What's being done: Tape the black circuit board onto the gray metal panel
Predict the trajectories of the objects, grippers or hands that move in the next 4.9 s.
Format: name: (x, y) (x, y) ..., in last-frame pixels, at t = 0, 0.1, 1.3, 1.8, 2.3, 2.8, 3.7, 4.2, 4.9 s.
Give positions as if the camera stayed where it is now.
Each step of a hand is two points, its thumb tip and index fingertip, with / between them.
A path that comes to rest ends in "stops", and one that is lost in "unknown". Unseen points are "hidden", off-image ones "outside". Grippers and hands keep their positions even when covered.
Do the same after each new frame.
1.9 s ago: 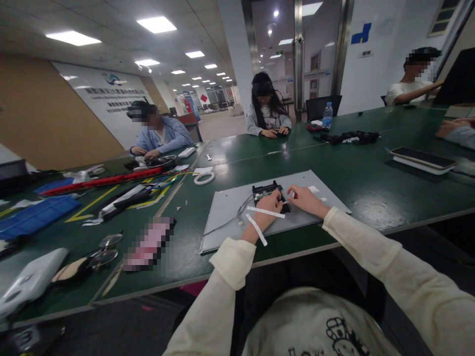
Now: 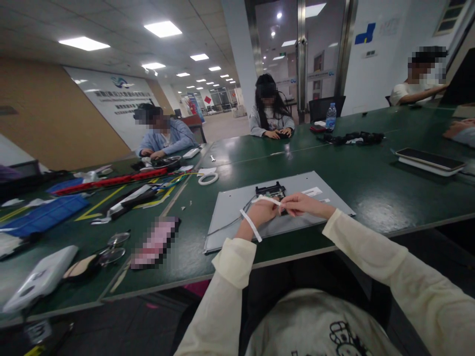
white tape strip: (269, 199) (268, 179) (281, 186) stops
white tape strip: (252, 224) (252, 224) (259, 207) (258, 206) (258, 206) (259, 206) (261, 205) (261, 200) (251, 207)
left hand: (277, 209)/(277, 209) (275, 208)/(276, 209) (273, 187)/(276, 186) (273, 186)/(275, 188) (272, 188)/(274, 187) (273, 189)/(276, 188) (272, 189)/(275, 187) (270, 189)/(271, 181) (263, 189)/(258, 177)
right hand: (282, 206)/(280, 212) (284, 191)/(282, 197) (289, 190)/(288, 196) (287, 190)/(289, 193) (288, 190)/(289, 192) (291, 198)/(282, 186) (295, 200)/(286, 192) (294, 201)/(286, 193) (265, 213)/(255, 212)

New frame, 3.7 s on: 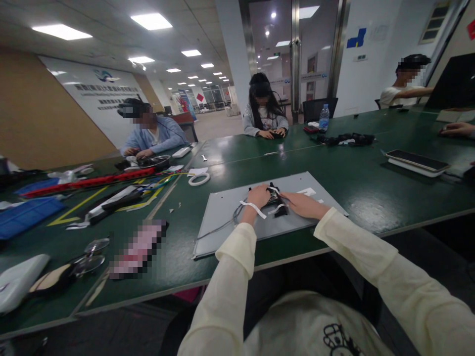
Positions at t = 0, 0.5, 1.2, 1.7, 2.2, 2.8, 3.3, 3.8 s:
white tape strip: (254, 208) (254, 203) (242, 211) (244, 190) (235, 199) (235, 203) (226, 211) (227, 216)
left hand: (266, 191)/(269, 189) (264, 191)/(264, 183) (256, 191)/(251, 179) (239, 196)/(238, 188) (238, 217)/(238, 207) (231, 220)/(236, 215) (232, 219)/(234, 214) (231, 220)/(235, 205)
right hand: (289, 203)/(280, 194) (288, 203)/(279, 195) (258, 217)/(248, 216) (259, 198)/(253, 197) (244, 204)/(244, 205) (246, 203)/(243, 203) (239, 219)/(235, 219) (241, 222)/(238, 223)

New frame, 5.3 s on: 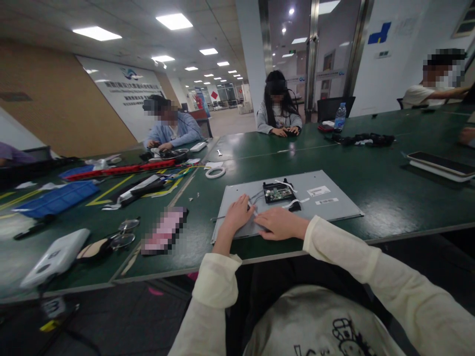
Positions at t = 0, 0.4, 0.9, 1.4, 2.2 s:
black circuit board with cables: (278, 192) (278, 192) (278, 192) (310, 173) (355, 171)
gray metal panel: (284, 206) (284, 206) (284, 206) (323, 186) (370, 183)
white tape strip: (286, 185) (286, 185) (286, 185) (316, 168) hidden
white tape strip: (251, 204) (251, 204) (251, 204) (285, 170) (332, 161)
white tape strip: (298, 202) (298, 202) (298, 202) (320, 186) (356, 182)
left hand: (253, 207)/(251, 198) (252, 207)/(251, 199) (244, 200)/(241, 190) (244, 202)/(241, 191) (252, 208)/(255, 198)
right hand: (261, 234)/(257, 225) (260, 237)/(251, 223) (259, 232)/(249, 222) (278, 188)/(275, 183) (315, 170)/(316, 169)

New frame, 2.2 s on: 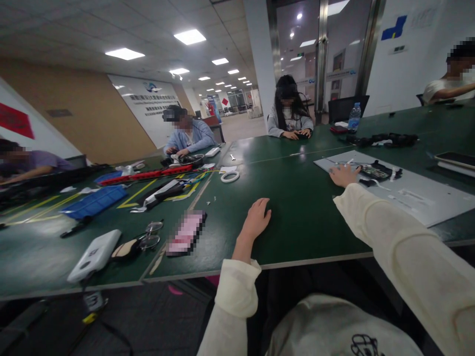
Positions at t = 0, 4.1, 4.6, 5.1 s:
black circuit board with cables: (376, 172) hidden (385, 160) (350, 156)
gray metal panel: (393, 185) (413, 183) stops
white tape strip: hidden hidden (390, 155) (365, 149)
white tape strip: (350, 162) (377, 158) (348, 155) (323, 152)
white tape strip: (377, 184) (384, 171) (380, 168) (362, 175)

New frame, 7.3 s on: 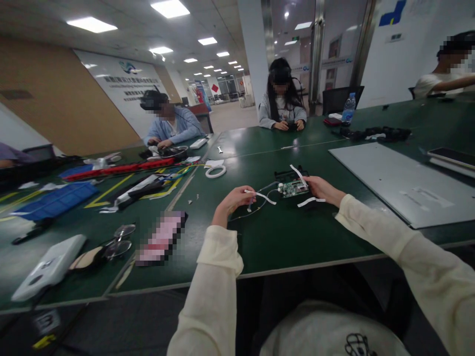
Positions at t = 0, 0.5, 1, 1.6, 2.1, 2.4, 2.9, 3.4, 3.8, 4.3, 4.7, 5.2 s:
black circuit board with cables: (292, 184) (294, 183) (296, 182) (294, 181) (295, 176) (299, 167) (288, 179) (287, 180) (288, 178) (281, 174) (279, 174) (274, 171)
gray metal panel: (401, 180) (401, 180) (401, 180) (401, 180) (401, 180) (401, 180) (401, 180) (405, 181) (401, 181) (365, 181) (336, 193) (305, 202)
white tape strip: (298, 174) (301, 173) (303, 172) (302, 172) (304, 169) (312, 165) (297, 171) (298, 171) (296, 169) (292, 165) (289, 164) (283, 161)
white tape strip: (263, 197) (266, 196) (270, 194) (265, 191) (268, 186) (274, 165) (257, 185) (256, 187) (257, 185) (253, 185) (250, 185) (246, 187)
white tape strip: (310, 201) (312, 201) (314, 201) (314, 201) (314, 197) (310, 187) (303, 203) (304, 204) (304, 202) (302, 196) (300, 194) (298, 188)
left hand: (258, 195)/(256, 194) (260, 190)/(257, 191) (266, 187)/(264, 191) (267, 191)/(263, 191) (258, 182)/(250, 174) (280, 185)/(283, 194) (284, 185)/(285, 187) (284, 187)/(286, 188) (283, 184)/(286, 187) (279, 180)/(282, 184) (276, 179)/(279, 182) (272, 178)/(277, 180)
right hand: (302, 179)/(298, 180) (304, 179)/(300, 179) (306, 177)/(300, 178) (306, 177)/(300, 178) (308, 174)/(301, 175) (312, 168)/(307, 170) (300, 177)/(295, 180) (367, 164)/(374, 162) (358, 169)/(365, 169) (328, 179)/(330, 173) (304, 201)/(301, 189) (299, 233)/(284, 211)

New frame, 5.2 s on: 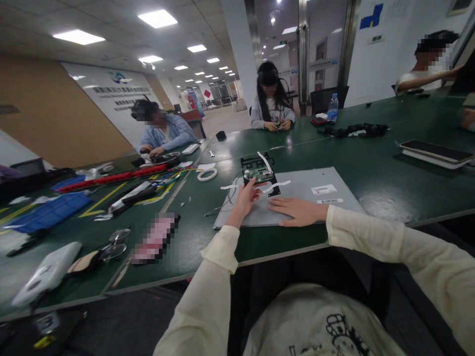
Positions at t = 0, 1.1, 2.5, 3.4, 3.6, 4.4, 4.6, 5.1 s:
black circuit board with cables: (257, 171) (256, 176) (264, 184) (269, 184) stops
gray metal panel: (288, 198) (273, 195) (268, 198) stops
white tape strip: (265, 161) (262, 165) (273, 177) (274, 177) (276, 178) (275, 177) (276, 177) (272, 177)
white tape strip: (229, 187) (228, 191) (234, 197) stops
white tape strip: (277, 185) (276, 186) (283, 192) stops
left hand: (256, 178)/(261, 179) (256, 180)/(260, 181) (259, 189)/(261, 187) (265, 185)/(266, 181) stops
right hand: (281, 226)/(267, 208) (305, 180)/(308, 172) (298, 182)/(300, 175) (299, 182)/(301, 175) (298, 182)/(301, 175) (274, 180)/(280, 183) stops

